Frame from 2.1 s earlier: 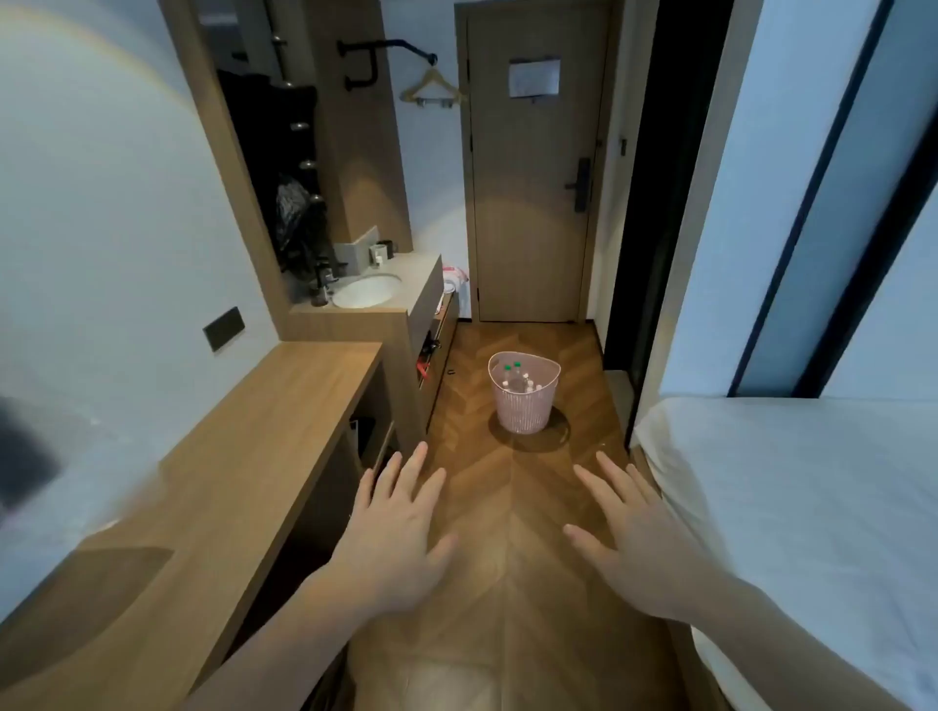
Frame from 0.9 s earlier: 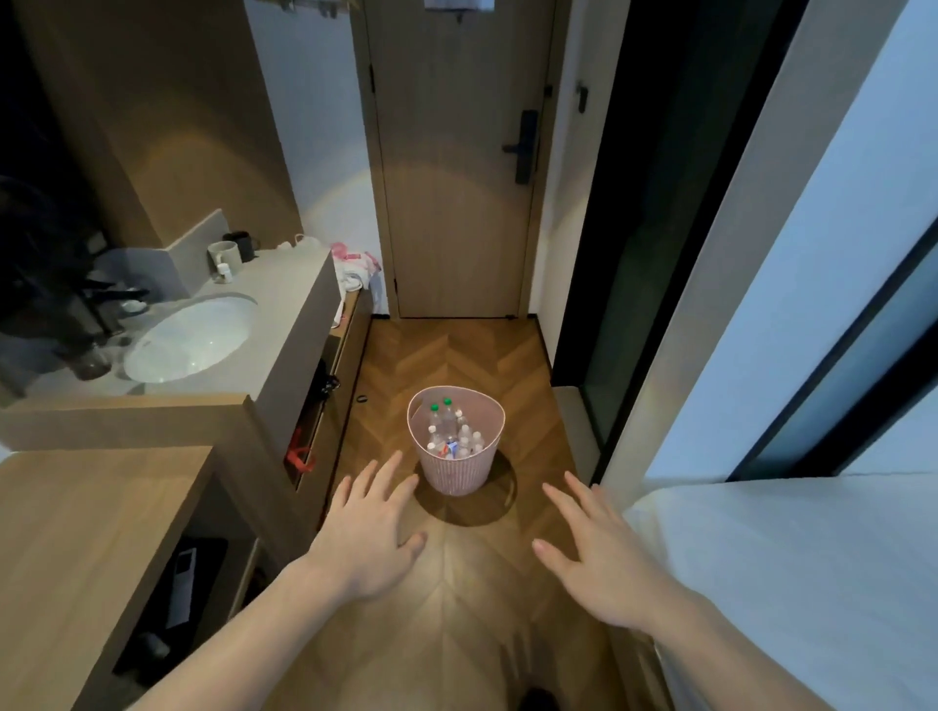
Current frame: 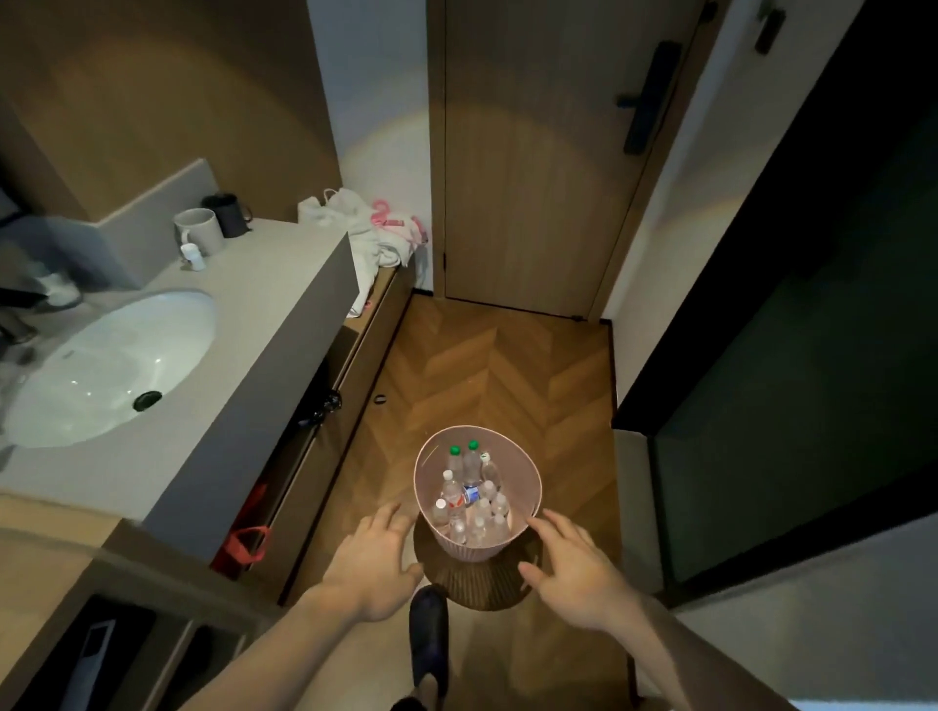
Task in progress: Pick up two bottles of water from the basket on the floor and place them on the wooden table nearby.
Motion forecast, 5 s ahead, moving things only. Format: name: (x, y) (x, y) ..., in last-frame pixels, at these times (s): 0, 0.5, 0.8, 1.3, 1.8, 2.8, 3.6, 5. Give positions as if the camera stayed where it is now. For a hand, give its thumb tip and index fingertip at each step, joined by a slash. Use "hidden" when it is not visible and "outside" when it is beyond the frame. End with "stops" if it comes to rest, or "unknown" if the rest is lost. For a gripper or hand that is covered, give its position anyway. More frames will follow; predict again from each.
clear water bottle with green cap: (456, 462) (456, 462) (456, 462) (456, 462) (460, 456) (307, 523) hidden hidden
clear water bottle with green cap: (473, 459) (473, 459) (473, 459) (473, 459) (474, 452) (375, 440) hidden hidden
left hand: (427, 561)/(417, 503) (451, 432)/(445, 415) (454, 433)/(448, 420) (465, 457)/(459, 441) (459, 446)/(454, 441) (303, 498)/(275, 510) unknown
right hand: (519, 554)/(526, 506) (504, 443)/(512, 426) (499, 439)/(502, 423) (480, 453)/(476, 436) (475, 446)/(473, 432) (364, 436)/(358, 418) unknown

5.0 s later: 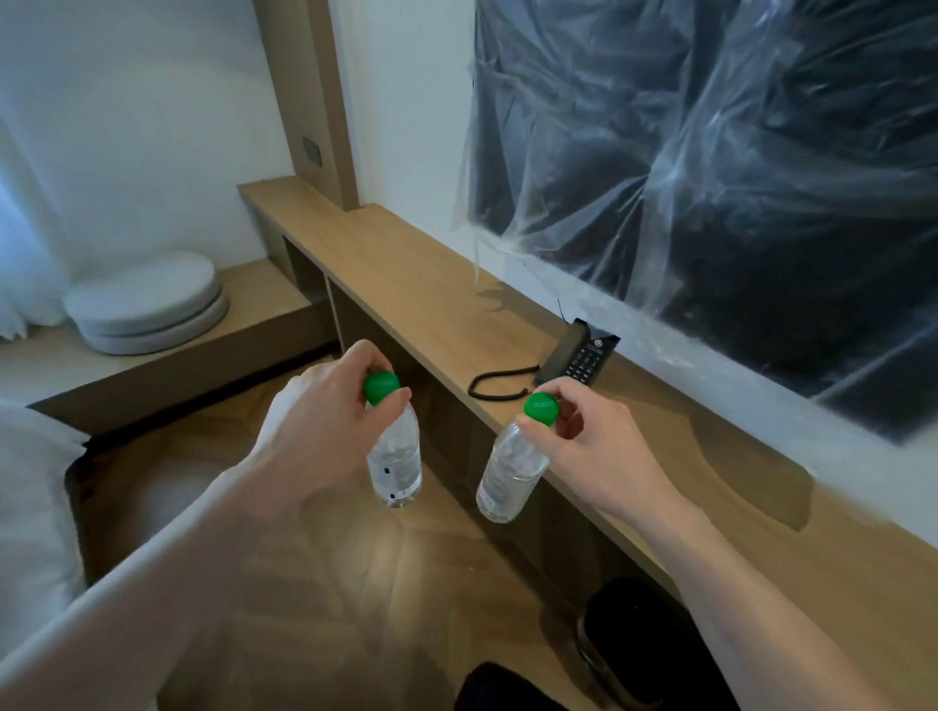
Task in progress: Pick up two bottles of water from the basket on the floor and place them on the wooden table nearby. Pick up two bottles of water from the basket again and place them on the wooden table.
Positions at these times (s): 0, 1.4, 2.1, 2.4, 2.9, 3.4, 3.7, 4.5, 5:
clear water bottle with green cap: (393, 444) (276, 234) (316, 218) (329, 216) (353, 218) (361, 223) stops
clear water bottle with green cap: (514, 462) (322, 230) (358, 213) (369, 211) (375, 210) stops
left hand: (408, 387)/(389, 375) (266, 176)/(260, 172) (310, 164)/(305, 164) (323, 167)/(319, 165) (345, 171)/(344, 170) (346, 172)/(351, 172) (328, 148)/(338, 144) (303, 162)/(325, 155) (266, 204)/(296, 196)
right hand: (517, 416)/(530, 410) (313, 197)/(321, 197) (347, 186)/(353, 184) (362, 183)/(367, 183) (370, 183)/(377, 185) (369, 183)/(381, 185) (350, 167)/(367, 163) (303, 169)/(327, 162) (248, 216)/(279, 213)

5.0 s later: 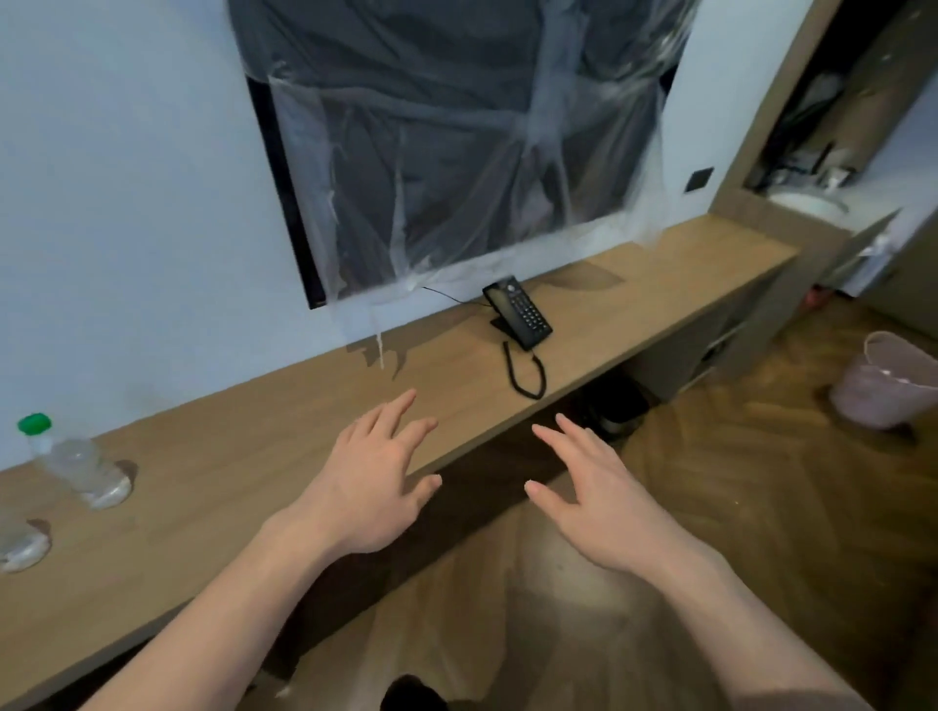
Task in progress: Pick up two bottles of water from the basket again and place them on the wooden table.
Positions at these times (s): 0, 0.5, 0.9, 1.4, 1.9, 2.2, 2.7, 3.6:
left hand: (445, 469)/(441, 408) (645, 379)/(646, 336) (832, 342)/(828, 310) outside outside/(937, 266) outside outside outside
right hand: (526, 475)/(533, 414) (761, 407)/(774, 370) outside outside outside outside outside outside

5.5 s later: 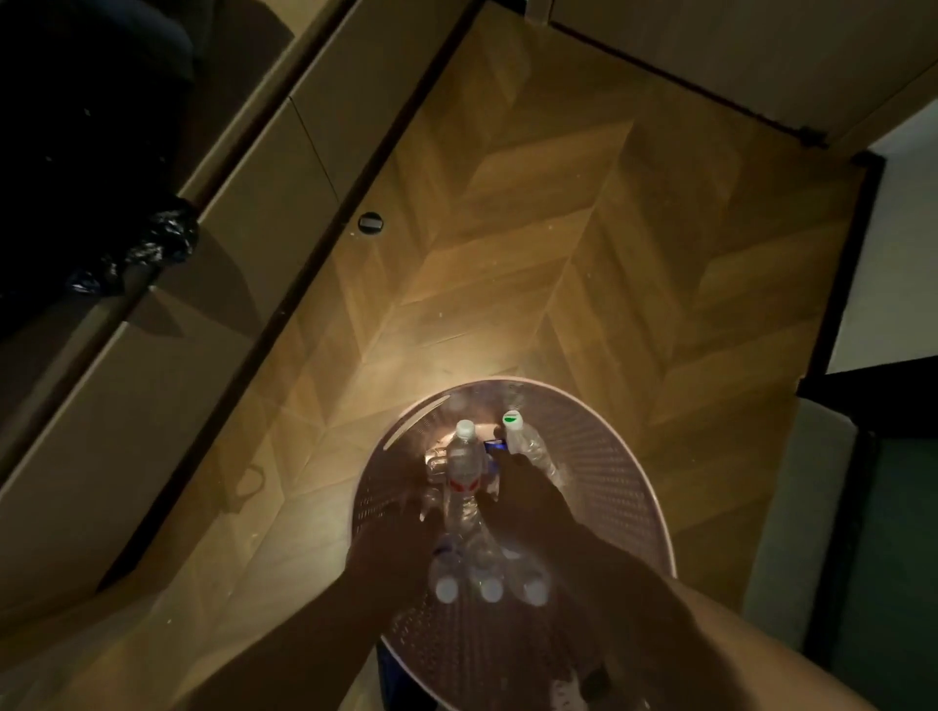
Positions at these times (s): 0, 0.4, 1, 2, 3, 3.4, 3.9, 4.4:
water bottle with white cap and red label: (434, 506) (434, 516) (435, 536) hidden hidden hidden hidden hidden
water bottle with white cap and red label: (465, 460) (462, 467) (498, 512) hidden hidden hidden hidden hidden
right hand: (472, 477)/(490, 449) (444, 436)/(470, 419) (507, 513)/(523, 492) unknown

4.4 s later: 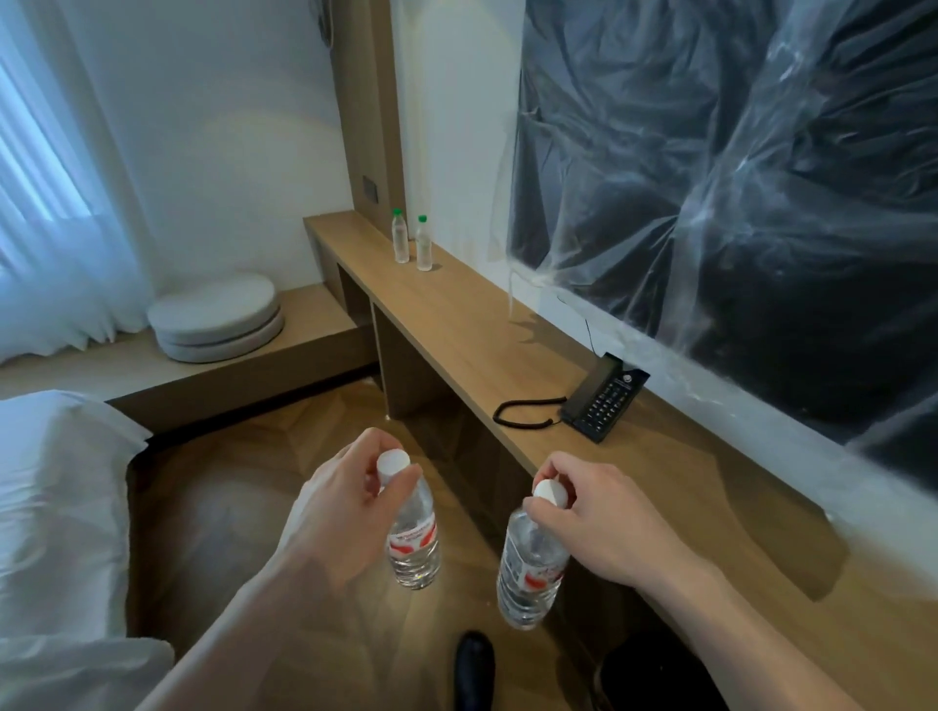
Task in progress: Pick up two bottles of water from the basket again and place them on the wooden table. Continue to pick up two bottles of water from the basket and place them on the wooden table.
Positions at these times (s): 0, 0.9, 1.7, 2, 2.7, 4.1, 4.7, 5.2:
water bottle with white cap and red label: (410, 525) (319, 280) (330, 225) (353, 212) (377, 207) hidden (362, 194) hidden
water bottle with white cap and red label: (532, 559) (396, 318) (387, 274) (404, 256) (413, 253) (415, 254) (415, 254) hidden
left hand: (415, 464)/(404, 464) (329, 267)/(326, 266) (342, 221)/(340, 221) (360, 212)/(358, 213) (389, 218)/(388, 215) (390, 203)/(402, 199) (393, 239)/(419, 234) (386, 300)/(418, 298)
right hand: (523, 496)/(542, 501) (384, 277)/(397, 278) (383, 239)/(389, 242) (397, 230)/(404, 230) (410, 228)/(415, 228) (401, 211)/(420, 204) (384, 260)/(415, 257) (344, 331)/(367, 351)

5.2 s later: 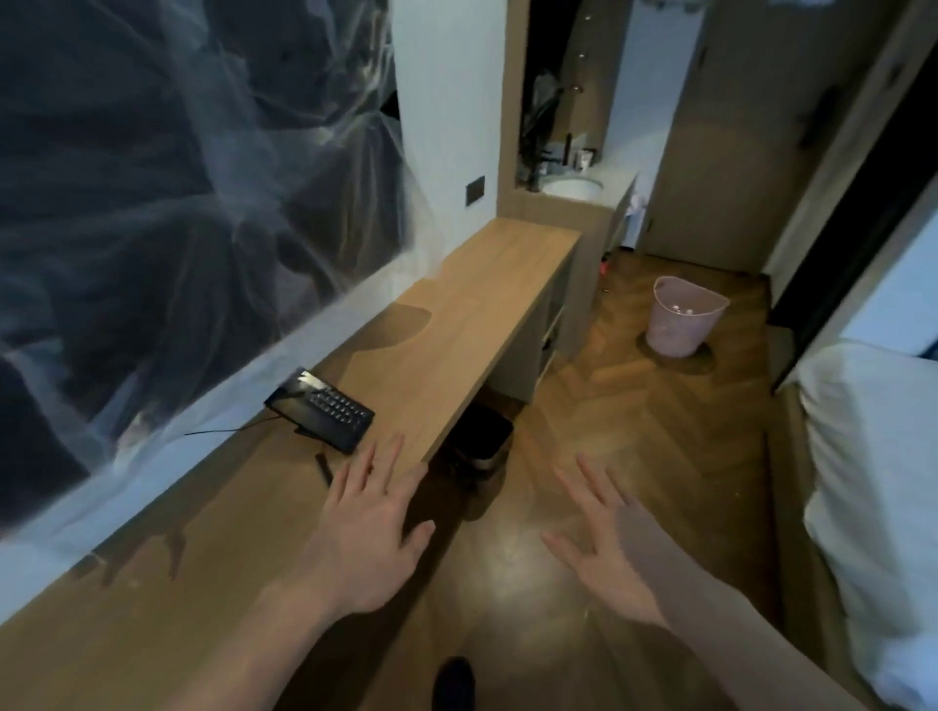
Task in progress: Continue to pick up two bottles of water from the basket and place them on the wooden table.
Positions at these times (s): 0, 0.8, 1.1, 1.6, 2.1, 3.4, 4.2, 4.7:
left hand: (436, 507)/(428, 443) (601, 317)/(601, 290) (670, 287)/(665, 267) (702, 245)/(692, 230) (713, 215)/(709, 207) (720, 212)/(714, 209) (686, 283)/(683, 284) unknown
right hand: (542, 517)/(555, 455) (672, 329)/(692, 306) (736, 300)/(754, 280) (760, 250)/(767, 234) (760, 221)/(771, 211) (751, 212)/(749, 210) (698, 291)/(696, 293) unknown

